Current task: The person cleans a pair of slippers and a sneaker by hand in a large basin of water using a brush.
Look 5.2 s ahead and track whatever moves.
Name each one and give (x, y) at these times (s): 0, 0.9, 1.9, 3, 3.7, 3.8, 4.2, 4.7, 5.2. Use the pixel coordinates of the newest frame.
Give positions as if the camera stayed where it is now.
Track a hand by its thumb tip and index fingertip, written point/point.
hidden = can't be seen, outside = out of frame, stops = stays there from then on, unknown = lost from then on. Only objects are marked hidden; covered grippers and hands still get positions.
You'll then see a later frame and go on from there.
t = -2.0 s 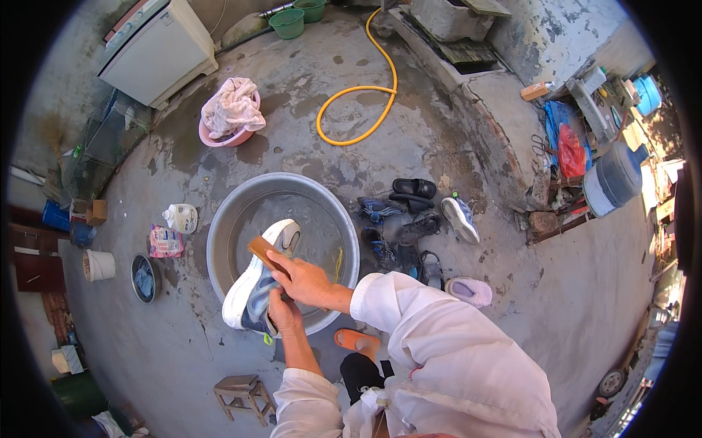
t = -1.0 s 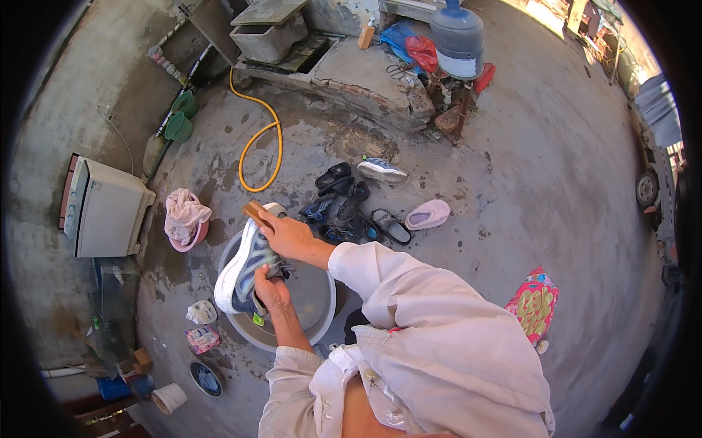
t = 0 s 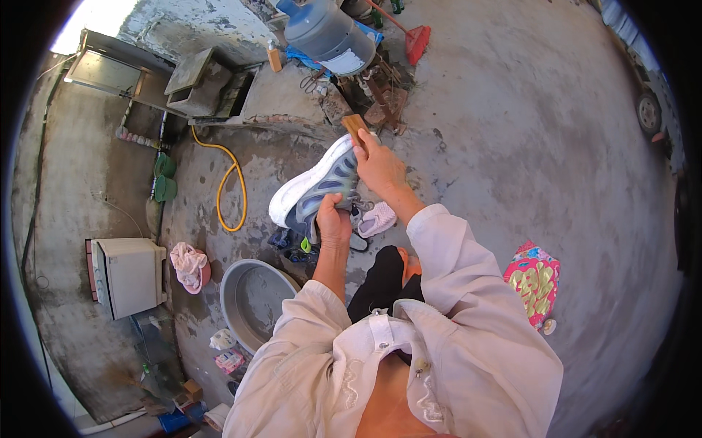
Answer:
grey-blue sneaker with white sole: (315, 188) (294, 134) (279, 145) (206, 211) (183, 175) (180, 173) (190, 140) (195, 147) (202, 151)
wooden scrub brush: (356, 131) (337, 93) (288, 100) (183, 190) (177, 153) (177, 149) (166, 146) (176, 152) (192, 157)
left hand: (336, 197)/(337, 184) (285, 139)/(280, 139) (270, 151)/(263, 156) (202, 208)/(201, 215) (177, 176)/(179, 182) (175, 173)/(177, 179) (177, 152)/(182, 157) (184, 156)/(189, 159) (191, 156)/(194, 158)
right hand: (358, 150)/(362, 134) (348, 104)/(339, 94) (304, 98)/(289, 102) (195, 183)/(186, 190) (181, 150)/(177, 155) (181, 147)/(177, 151) (171, 147)/(168, 144) (180, 151)/(182, 149) (216, 123)/(219, 120)

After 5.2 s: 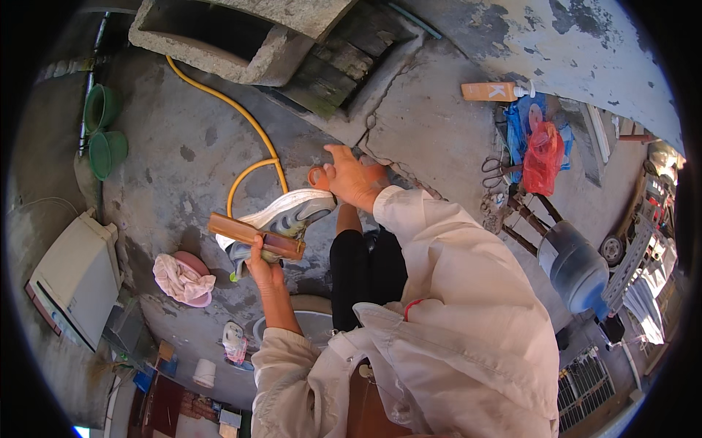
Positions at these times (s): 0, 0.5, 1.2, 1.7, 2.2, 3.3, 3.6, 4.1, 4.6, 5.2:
grey-blue sneaker with white sole: (280, 221) (297, 214) (294, 203) (293, 199) (306, 206) (308, 228) (297, 252) (269, 274) (247, 316) (258, 340)
wooden scrub brush: (256, 237) (270, 228) (268, 215) (272, 211) (284, 216) (283, 238) (282, 259) (262, 281) (248, 324) (269, 350)
left hand: (256, 238)/(258, 233) (270, 231)/(271, 227) (269, 218)/(268, 216) (274, 214)/(269, 210) (285, 219)/(282, 216) (285, 241)/(286, 234) (284, 261)/(283, 251) (261, 286)/(266, 277) (246, 330)/(253, 319) (266, 354)/(269, 347)
right hand: (329, 168)/(329, 149) (353, 104)/(353, 94) (347, 97)/(349, 93) (351, 93)/(353, 93) (365, 97)/(360, 95) (451, 98)/(451, 107) (412, 101)/(423, 107) (310, 102)/(299, 84) (250, 164)/(234, 153) (210, 242)/(196, 229)

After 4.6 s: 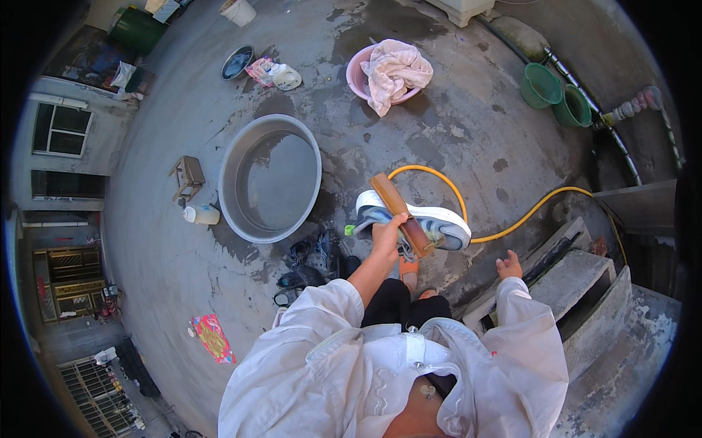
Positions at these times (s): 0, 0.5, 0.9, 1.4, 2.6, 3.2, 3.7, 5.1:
grey-blue sneaker with white sole: (415, 224) (339, 179) (324, 156) (307, 130) (337, 109) (315, 79) (309, 87) (309, 127)
wooden scrub brush: (400, 215) (319, 183) (307, 165) (291, 137) (321, 112) (297, 87) (292, 96) (300, 130)
pale pink towel: (395, 73) (395, 73) (395, 73) (395, 73) (387, 72) (468, 23) (464, 25) (299, 62)
left hand: (401, 215)/(397, 216) (317, 179)/(319, 182) (304, 160)/(307, 163) (290, 133)/(293, 138) (318, 109)/(321, 116) (293, 83)/(297, 89) (288, 93)/(291, 97) (305, 116)/(311, 126)
right hand: (495, 260)/(506, 249) (457, 185)/(467, 172) (449, 151)/(459, 137) (402, 105)/(425, 114) (397, 71)/(395, 77) (448, 27)/(451, 36) (440, 31)/(444, 41) (320, 107)/(300, 114)

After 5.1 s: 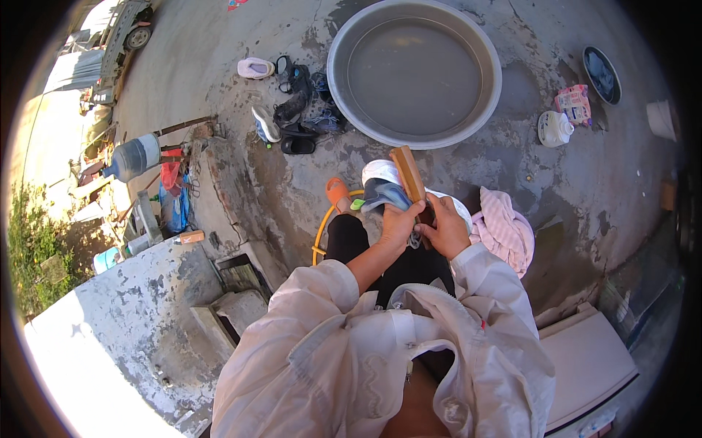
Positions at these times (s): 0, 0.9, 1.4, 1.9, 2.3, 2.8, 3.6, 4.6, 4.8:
grey-blue sneaker with white sole: (408, 197) (230, 206) (199, 201) (188, 197) (189, 206) (187, 195) (177, 180) (160, 136) (152, 118)
wooden scrub brush: (411, 182) (235, 178) (191, 181) (175, 177) (183, 178) (197, 159) (202, 145) (233, 84) (247, 68)
left hand: (421, 200)/(413, 195) (227, 210)/(234, 207) (197, 198)/(206, 195) (185, 191)/(192, 189) (186, 203)/(192, 198) (186, 205)/(191, 199) (171, 175)/(178, 171) (155, 140)/(162, 136) (147, 125)/(154, 119)
right hand: (417, 229)/(430, 193) (246, 190)/(249, 179) (197, 184)/(195, 177) (179, 178)/(178, 175) (185, 175)/(184, 172) (190, 160)/(198, 159) (193, 141)/(200, 145) (230, 89)/(234, 92) (245, 68)/(247, 73)

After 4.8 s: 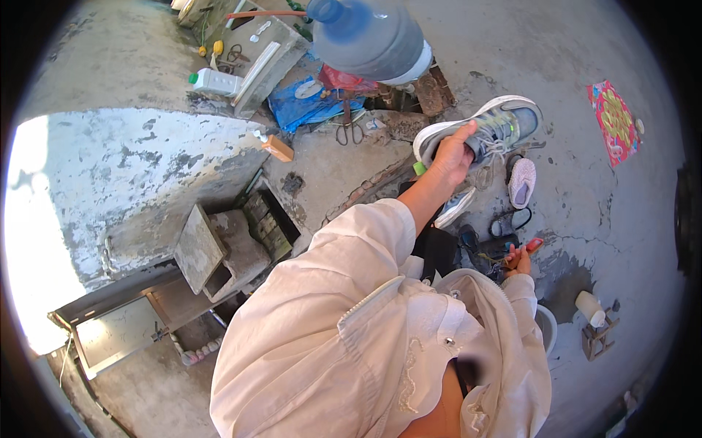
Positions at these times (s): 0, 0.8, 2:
grey-blue sneaker with white sole: (483, 131) (487, 56) (536, 40)
wooden scrub brush: (524, 252) (548, 109) (536, 18)
left hand: (470, 121)/(477, 124) (493, 48)/(496, 52) (558, 46)/(540, 49)
right hand: (525, 244)/(518, 249) (547, 111)/(544, 119) (534, 23)/(534, 32)

